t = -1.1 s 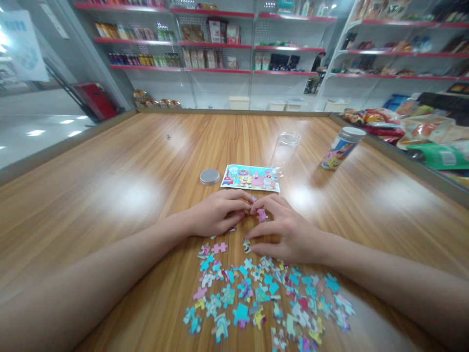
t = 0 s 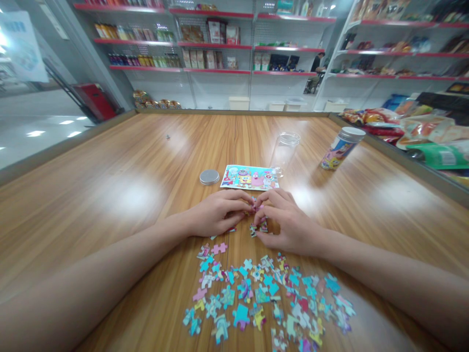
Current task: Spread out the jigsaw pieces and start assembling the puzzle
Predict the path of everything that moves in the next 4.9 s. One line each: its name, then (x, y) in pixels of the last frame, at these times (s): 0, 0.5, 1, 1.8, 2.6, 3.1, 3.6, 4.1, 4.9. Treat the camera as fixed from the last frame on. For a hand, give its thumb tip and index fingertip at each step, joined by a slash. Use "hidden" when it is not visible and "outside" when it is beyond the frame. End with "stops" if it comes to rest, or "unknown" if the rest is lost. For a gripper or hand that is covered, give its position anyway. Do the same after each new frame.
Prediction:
white patterned puzzle piece: (254, 231) (255, 225) (256, 224) (256, 225) (256, 228) (255, 230) (253, 235) (254, 242) (256, 245)
left hand: (244, 216)/(257, 215) (244, 216)/(257, 216) (245, 216)/(257, 215) (244, 216)/(256, 216) (244, 216)/(255, 218) (244, 216)/(255, 218) (240, 208)/(247, 210) (236, 204)/(243, 207) (237, 203)/(243, 207)
right hand: (261, 231)/(259, 226) (265, 222)/(263, 219) (258, 229)/(257, 220) (259, 228)/(259, 223) (260, 231)/(258, 226) (260, 232)/(258, 225) (260, 237)/(259, 232) (262, 242)/(259, 241) (264, 245)/(259, 242)

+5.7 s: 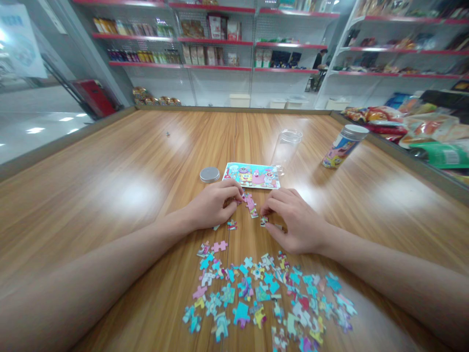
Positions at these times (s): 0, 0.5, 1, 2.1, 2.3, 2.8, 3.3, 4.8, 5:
white patterned puzzle piece: (263, 222) (263, 219) (263, 217) (264, 218) (265, 217) (280, 200) (277, 206) hidden (276, 206)
left hand: (235, 201)/(240, 205) (236, 201)/(241, 205) (240, 204)/(244, 207) (239, 207)/(247, 209) stops
right hand: (270, 224)/(266, 219) (270, 222)/(268, 217) (271, 218)/(267, 214) (269, 223)/(266, 219) (271, 216)/(270, 217) (277, 201)/(273, 202) (272, 208)/(267, 209) (276, 204)/(269, 207) (273, 210)/(267, 211)

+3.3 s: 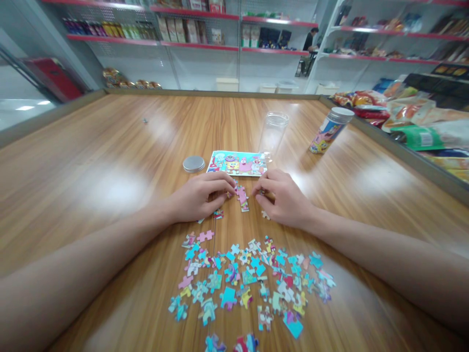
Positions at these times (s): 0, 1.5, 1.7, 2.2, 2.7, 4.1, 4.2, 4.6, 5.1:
pink puzzle piece: (209, 236) (209, 236) (209, 236) (209, 236) (209, 236) (234, 227) (236, 227) (240, 229) (247, 201)
left hand: (227, 196)/(236, 197) (228, 196)/(236, 197) (227, 197)/(236, 198) (227, 194)/(236, 191) (225, 189)/(228, 190) (226, 192)/(238, 193) (227, 193)/(239, 194) (227, 195)/(240, 196) (227, 198)/(241, 198)
right hand: (260, 195)/(254, 196) (264, 191)/(257, 195) (260, 197)/(254, 198) (264, 217)/(259, 219) (264, 217)/(258, 221) (244, 235)/(233, 229) (242, 229)/(238, 224) (242, 228)/(247, 225) (253, 202)/(249, 203)

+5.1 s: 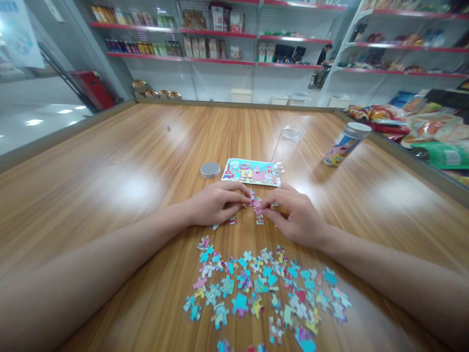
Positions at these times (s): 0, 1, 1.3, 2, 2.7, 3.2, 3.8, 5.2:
right hand: (266, 211)/(263, 211) (263, 209)/(259, 208) (262, 212)/(259, 214) (263, 215)/(257, 210) (262, 217)/(257, 214) (262, 215)/(255, 208) (264, 214)/(257, 197) (262, 219)/(261, 211)

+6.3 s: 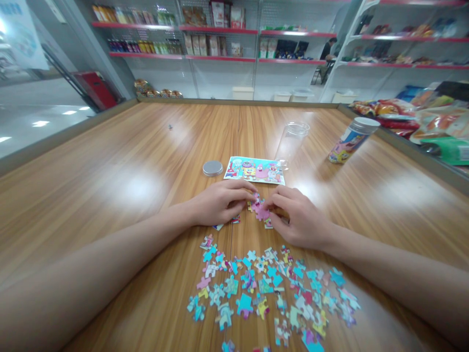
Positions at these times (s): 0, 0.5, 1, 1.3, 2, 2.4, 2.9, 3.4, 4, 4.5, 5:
joined pink puzzle section: (260, 207) (260, 208) (261, 209) (261, 209) (263, 210) (264, 212) (266, 214) (264, 213) (267, 214) (264, 210) (260, 208)
right hand: (272, 215)/(265, 212) (271, 216)/(270, 218) (271, 216)/(271, 220) (266, 216)/(266, 214) (264, 219)/(262, 208) (265, 215)/(262, 212) (267, 210)/(271, 216) (261, 225)/(260, 214) (271, 207)/(259, 210) (267, 210)/(265, 209) (265, 219)/(259, 222)

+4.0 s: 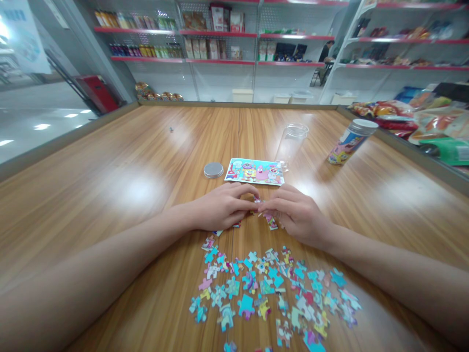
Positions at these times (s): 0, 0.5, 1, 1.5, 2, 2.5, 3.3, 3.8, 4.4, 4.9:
left hand: (247, 212)/(261, 211) (246, 212)/(266, 209) (246, 212)/(262, 211) (246, 211)/(262, 211) (247, 211)/(264, 206) (248, 211)/(260, 210) (241, 195)/(246, 201) (240, 227)/(238, 223) (247, 221)/(233, 219) (246, 221)/(232, 219)
right hand: (272, 209)/(260, 212) (267, 211)/(265, 210) (265, 220)/(259, 223) (267, 217)/(261, 221) (276, 214)/(263, 221) (277, 213)/(261, 217) (277, 210)/(263, 209) (278, 207)/(267, 207) (274, 213)/(266, 214) (273, 225)/(265, 226)

